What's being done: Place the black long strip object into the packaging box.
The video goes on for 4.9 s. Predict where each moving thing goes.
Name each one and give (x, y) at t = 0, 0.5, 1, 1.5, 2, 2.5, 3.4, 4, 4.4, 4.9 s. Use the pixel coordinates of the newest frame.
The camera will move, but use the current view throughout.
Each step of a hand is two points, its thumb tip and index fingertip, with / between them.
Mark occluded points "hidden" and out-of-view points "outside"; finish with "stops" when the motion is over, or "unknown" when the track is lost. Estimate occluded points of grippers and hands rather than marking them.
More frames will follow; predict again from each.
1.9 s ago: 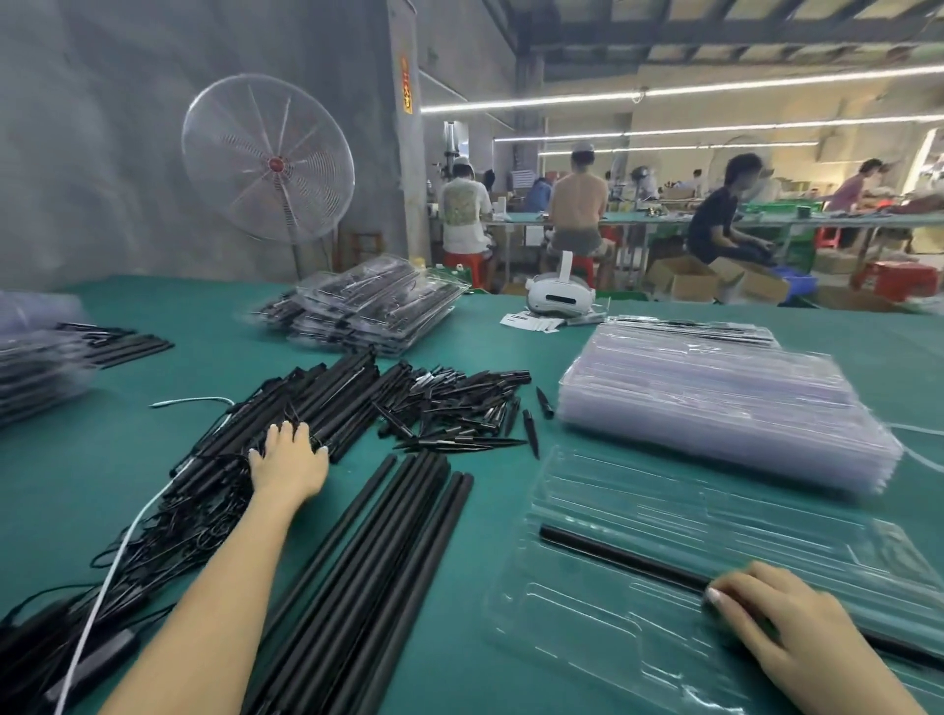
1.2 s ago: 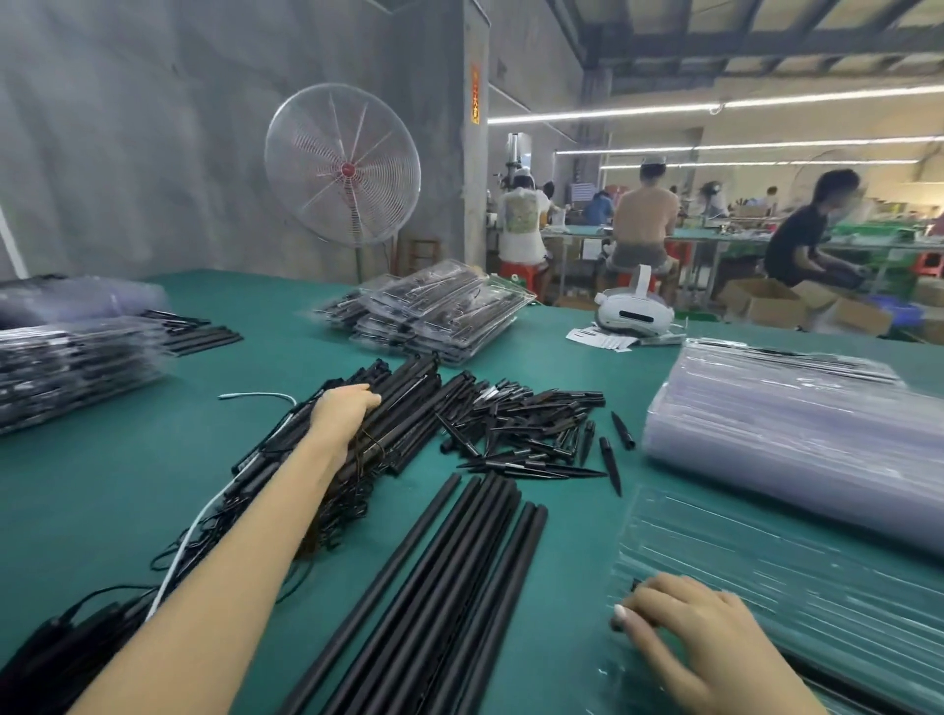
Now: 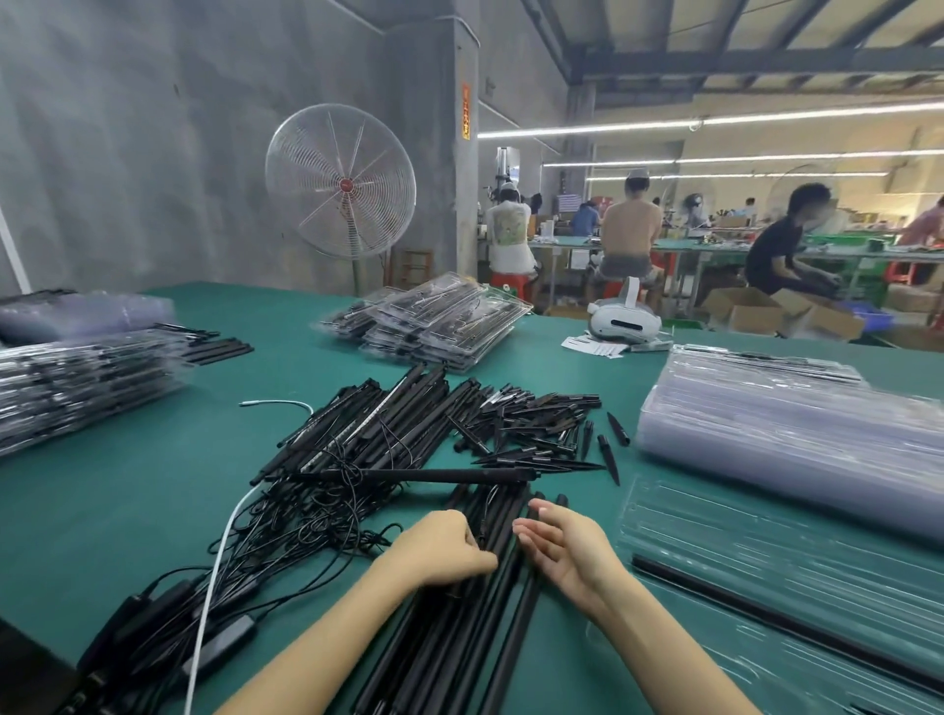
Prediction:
black folding strip lamp with cable: (413, 475) (483, 461) (739, 367) (659, 407) (650, 399) (641, 439) (498, 549) (458, 597) (543, 539) (511, 578)
left hand: (487, 557)/(471, 569) (527, 576)/(526, 576) (457, 539)/(428, 538) (499, 421)/(459, 438) (396, 626)/(442, 495) (377, 582)/(350, 588) (396, 436)/(390, 472) (322, 597)/(360, 563) (227, 554)/(316, 542) (132, 649)/(207, 640)
right hand: (532, 516)/(520, 506) (545, 446)/(546, 455) (813, 364)/(803, 388) (733, 398)/(723, 426) (764, 401)/(754, 422) (713, 428)/(704, 450) (373, 544)/(321, 489) (331, 677)/(388, 671) (416, 535)/(444, 544) (363, 567)/(386, 563)

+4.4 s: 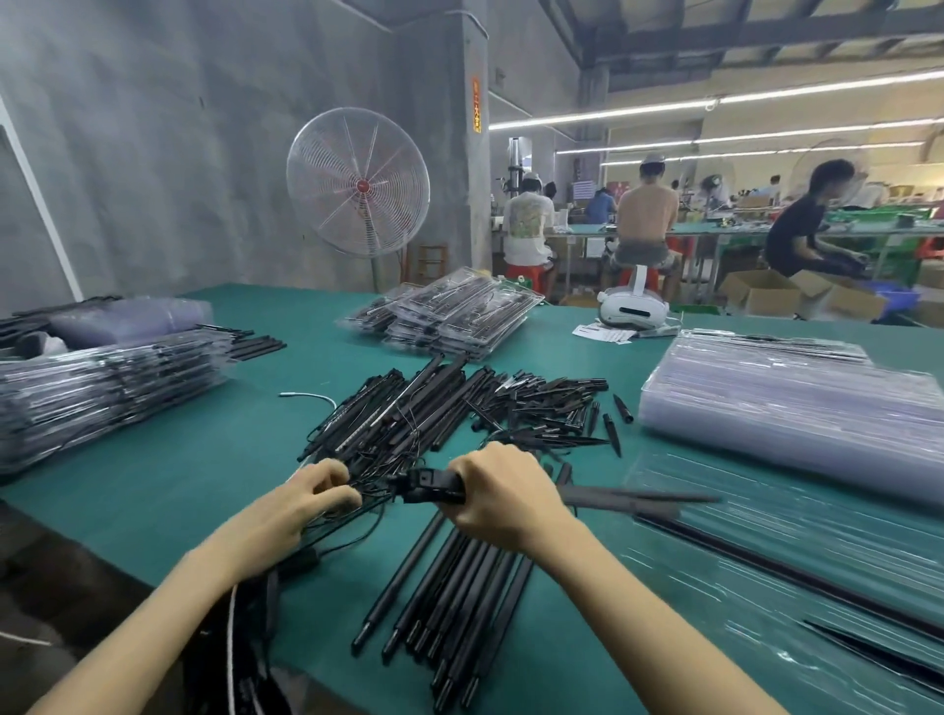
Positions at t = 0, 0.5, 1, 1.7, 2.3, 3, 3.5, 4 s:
black folding strip lamp with cable: (546, 495) (519, 528) (521, 492) (551, 517) (515, 454) (504, 507) (463, 540) (502, 519)
left hand: (285, 512)/(357, 502) (219, 581)/(274, 578) (268, 622)/(276, 588) (234, 561)/(254, 548) (200, 549)/(283, 490) (328, 582)/(352, 536) (213, 686)/(178, 694) (312, 620)/(285, 657)
right hand: (439, 489)/(462, 496) (397, 514)/(416, 513) (415, 469)/(438, 473) (431, 496)/(444, 491) (422, 463)/(446, 466) (387, 505)/(404, 501) (365, 563)/(370, 564) (387, 525)/(410, 524)

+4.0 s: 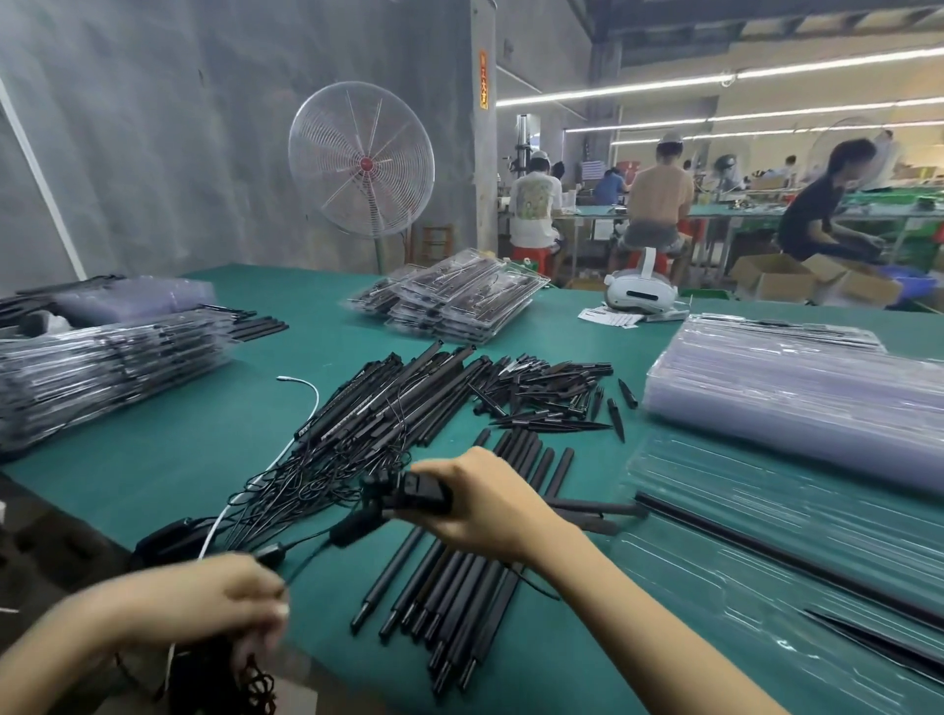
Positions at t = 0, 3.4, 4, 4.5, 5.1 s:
black folding strip lamp with cable: (501, 504) outside outside (932, 513) (761, 484)
left hand: (308, 602)/(281, 638) outside (855, 475)/(897, 492) (880, 484)/(913, 476) (679, 459)/(722, 466)
right hand: (384, 509)/(407, 508) outside outside (891, 592)/(843, 593) outside

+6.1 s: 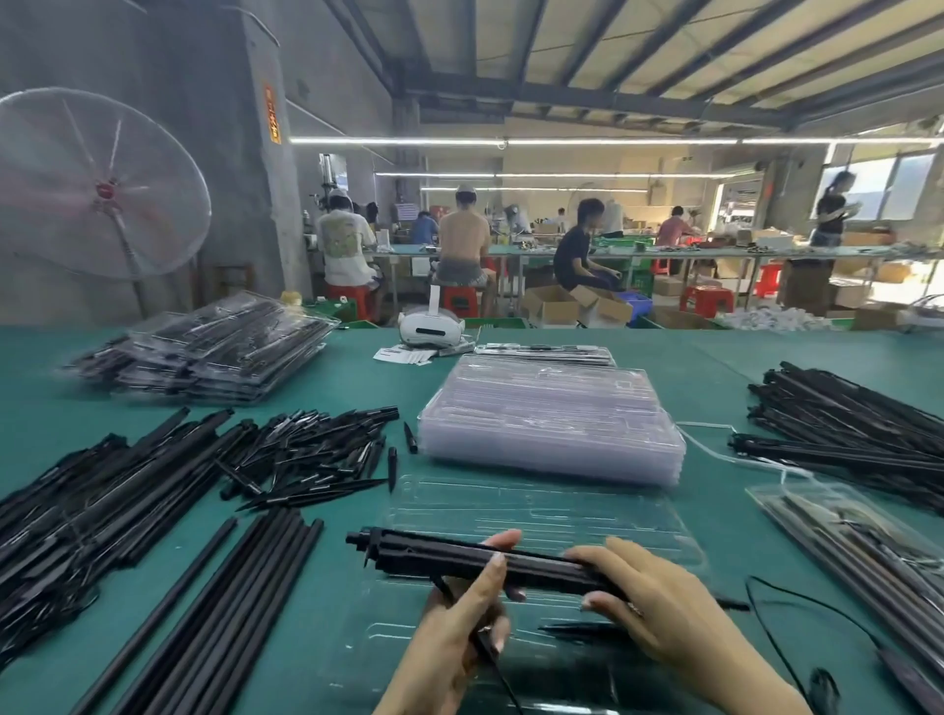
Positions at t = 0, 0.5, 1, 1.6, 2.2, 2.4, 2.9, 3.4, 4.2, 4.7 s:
black folding strip lamp with cable: (524, 569) (536, 569) (510, 586) (519, 571) (526, 598) (533, 597) (544, 598) (536, 600) stops
left hand: (519, 557)/(523, 533) (479, 562)/(461, 562) (426, 545)/(456, 545) (367, 527)/(417, 522) (401, 555)/(358, 571) (413, 552)/(373, 566) (418, 572)/(441, 538) (414, 583)/(437, 547) (441, 576)/(442, 528) (456, 583)/(464, 538)
right hand: (577, 580)/(556, 550) (615, 562)/(623, 579) (605, 578)/(591, 561) (687, 601)/(666, 568) (673, 657)/(660, 628) (686, 661)/(675, 635) (678, 622)/(667, 613) (633, 651)/(623, 656) (640, 637)/(595, 594) (638, 651)/(610, 623)

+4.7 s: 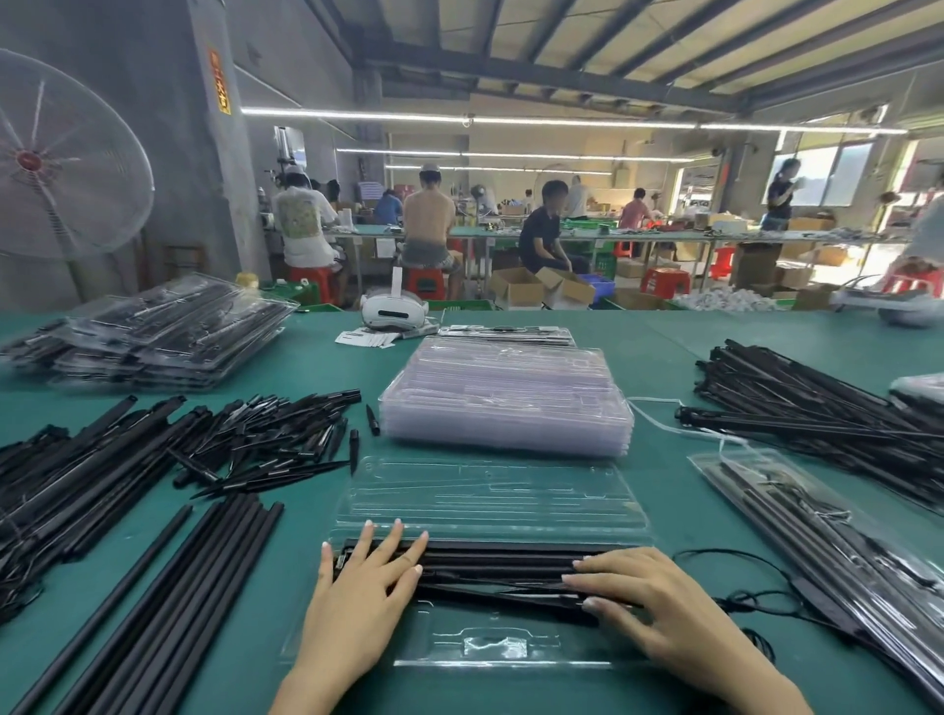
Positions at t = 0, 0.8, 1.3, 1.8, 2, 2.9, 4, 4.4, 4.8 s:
left hand: (415, 555)/(423, 512) (409, 559)/(420, 511) (462, 598)/(478, 544) outside/(606, 688) outside (341, 527)/(341, 534) (425, 567)/(446, 568) (296, 561)/(294, 561) (303, 582)/(331, 562)
right hand: (582, 605)/(559, 582) (641, 586)/(611, 581) (660, 589)/(600, 568) (740, 597)/(713, 542) (739, 597)/(716, 571) (711, 564)/(710, 558) (676, 628)/(663, 590) (570, 612)/(533, 565) (517, 631)/(499, 598)

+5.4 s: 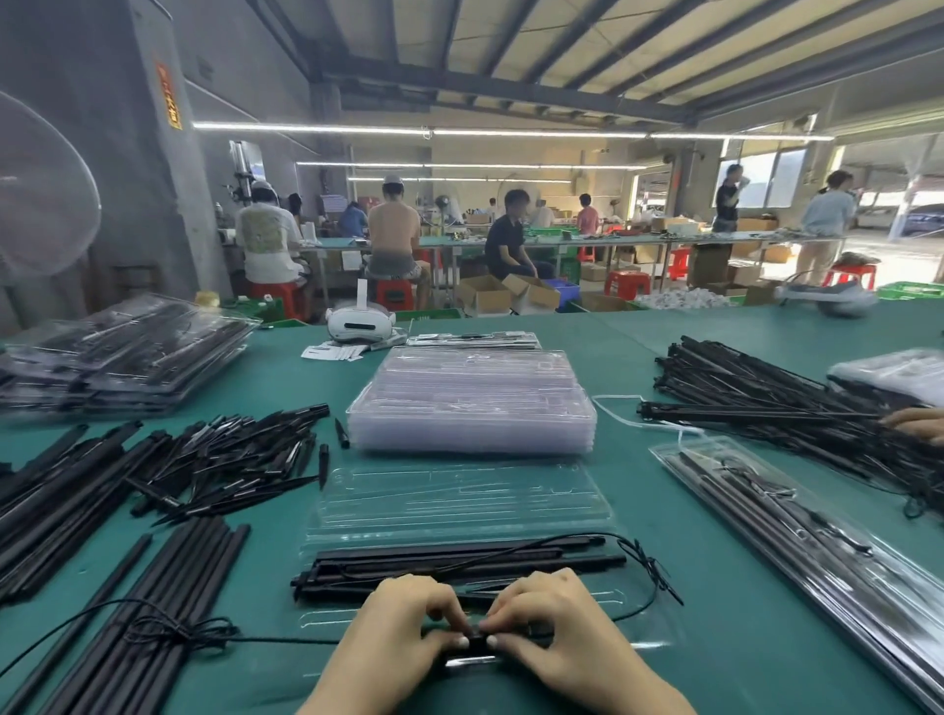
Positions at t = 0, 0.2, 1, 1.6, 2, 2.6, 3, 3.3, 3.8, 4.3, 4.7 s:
left hand: (470, 639)/(473, 632) (464, 639)/(480, 632) (459, 649)/(465, 635) (483, 612)/(486, 579) (474, 565)/(462, 504) (484, 583)/(494, 542) (485, 582)/(504, 547) (488, 583)/(511, 559) (487, 583)/(510, 559) (487, 583)/(512, 563) (486, 596)/(551, 568)
right hand: (481, 635)/(471, 624) (483, 639)/(478, 624) (479, 645)/(468, 621) (491, 633)/(474, 632) (695, 556)/(609, 541) (657, 587)/(645, 583) (644, 554)/(634, 537) (676, 570)/(647, 554) (655, 536)/(652, 565) (622, 510)/(626, 516) (626, 528)/(630, 524)

